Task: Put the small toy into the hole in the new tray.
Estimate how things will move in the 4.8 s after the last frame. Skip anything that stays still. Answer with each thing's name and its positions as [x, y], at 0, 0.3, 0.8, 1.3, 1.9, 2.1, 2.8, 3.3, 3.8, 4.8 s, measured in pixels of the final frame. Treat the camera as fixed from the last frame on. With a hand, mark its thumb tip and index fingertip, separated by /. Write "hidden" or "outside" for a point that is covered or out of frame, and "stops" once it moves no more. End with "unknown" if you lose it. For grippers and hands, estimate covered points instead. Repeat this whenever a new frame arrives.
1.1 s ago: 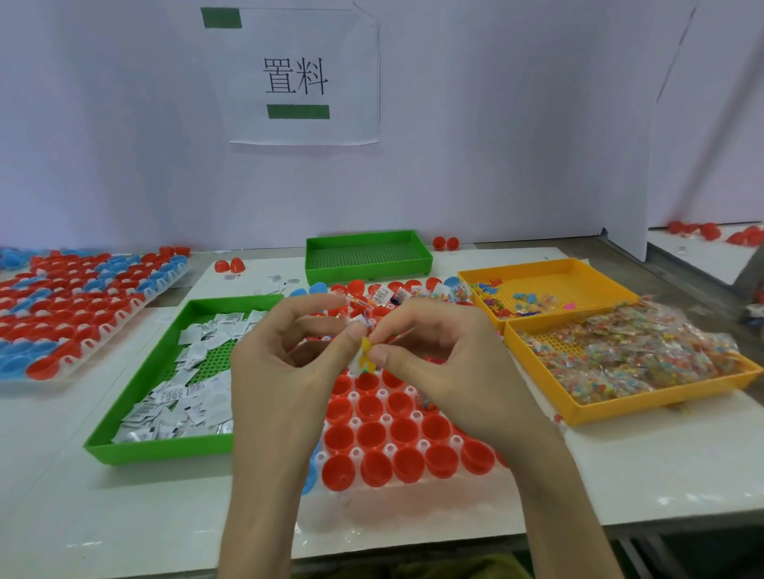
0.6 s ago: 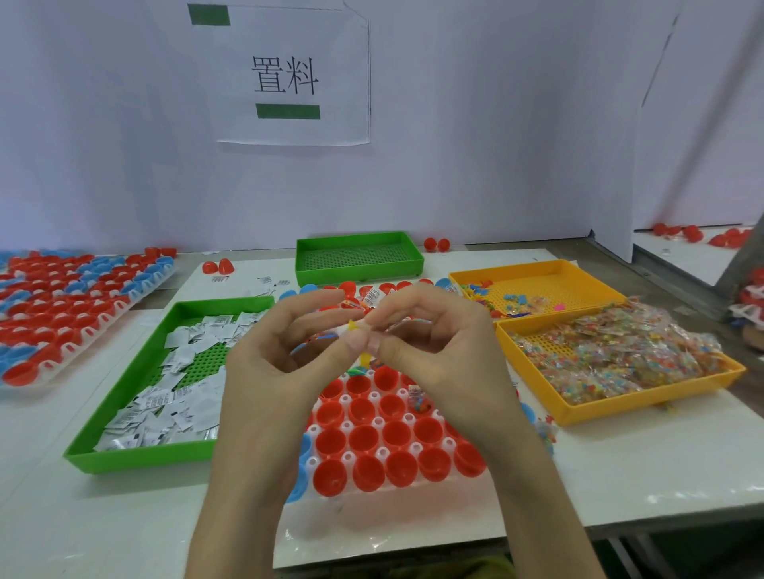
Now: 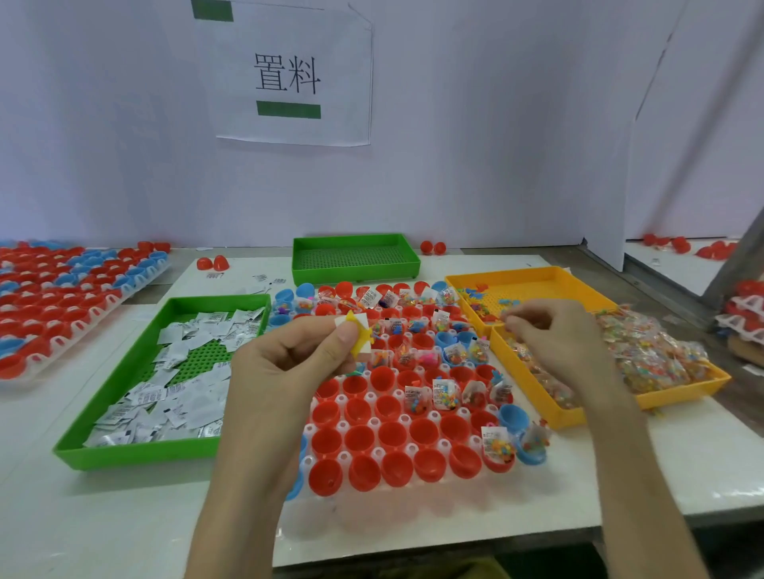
small yellow toy: [357, 334] [355, 335] [353, 331] [379, 340] [378, 334] [382, 343] hidden hidden hidden [385, 402]
folded white paper slip: [357, 327] [356, 330] [357, 331] [381, 335] [372, 336] [375, 344] hidden hidden hidden hidden
clear packet of colorful pieces: hidden hidden [518, 343] [389, 351] hidden hidden hidden hidden hidden hidden
left hand: [355, 335]/[360, 321] [354, 334]/[361, 321] [352, 332]/[360, 321] [380, 342]/[387, 338] [384, 350]/[387, 331] [394, 356]/[376, 314] [384, 406]/[370, 315] [381, 401]/[366, 318] [385, 394]/[378, 323] [203, 342]/[201, 340]
right hand: [506, 317]/[497, 316] [512, 347]/[515, 346] [517, 342]/[518, 336] [390, 338]/[372, 313] [384, 340]/[367, 307] [380, 352]/[373, 328] [379, 387]/[379, 388] [374, 392]/[375, 396] [372, 391]/[369, 380] [499, 302]/[499, 304]

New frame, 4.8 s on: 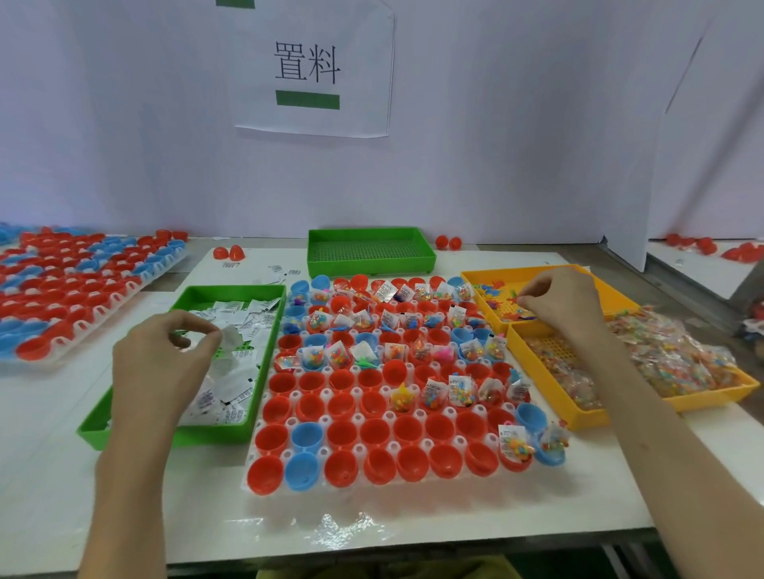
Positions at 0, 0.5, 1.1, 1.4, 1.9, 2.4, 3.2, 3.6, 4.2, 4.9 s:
folded white paper slip: [229, 338] [265, 313] [388, 314] [399, 320] [399, 326] [408, 306] [379, 323] [358, 317] hidden hidden
small red-orange toy: hidden [482, 278] [401, 316] [400, 320] [400, 322] [418, 308] [373, 311] [370, 309] hidden hidden
clear packet of colorful pieces: hidden hidden hidden hidden [544, 313] [421, 333] [373, 298] hidden hidden hidden
left hand: [221, 330]/[219, 328] [274, 309]/[263, 296] [395, 324]/[397, 307] [396, 323]/[393, 307] [403, 326]/[398, 315] [409, 315]/[413, 302] [367, 318]/[370, 306] [364, 322]/[357, 314] [373, 396]/[363, 335] [372, 403]/[378, 382]
right hand: [517, 299]/[517, 301] [484, 279]/[484, 271] [405, 319]/[404, 307] [533, 351]/[532, 343] [542, 302]/[541, 309] [423, 319]/[421, 319] [389, 301]/[379, 295] [358, 320]/[367, 304] [354, 388]/[360, 384] [362, 387]/[352, 390]

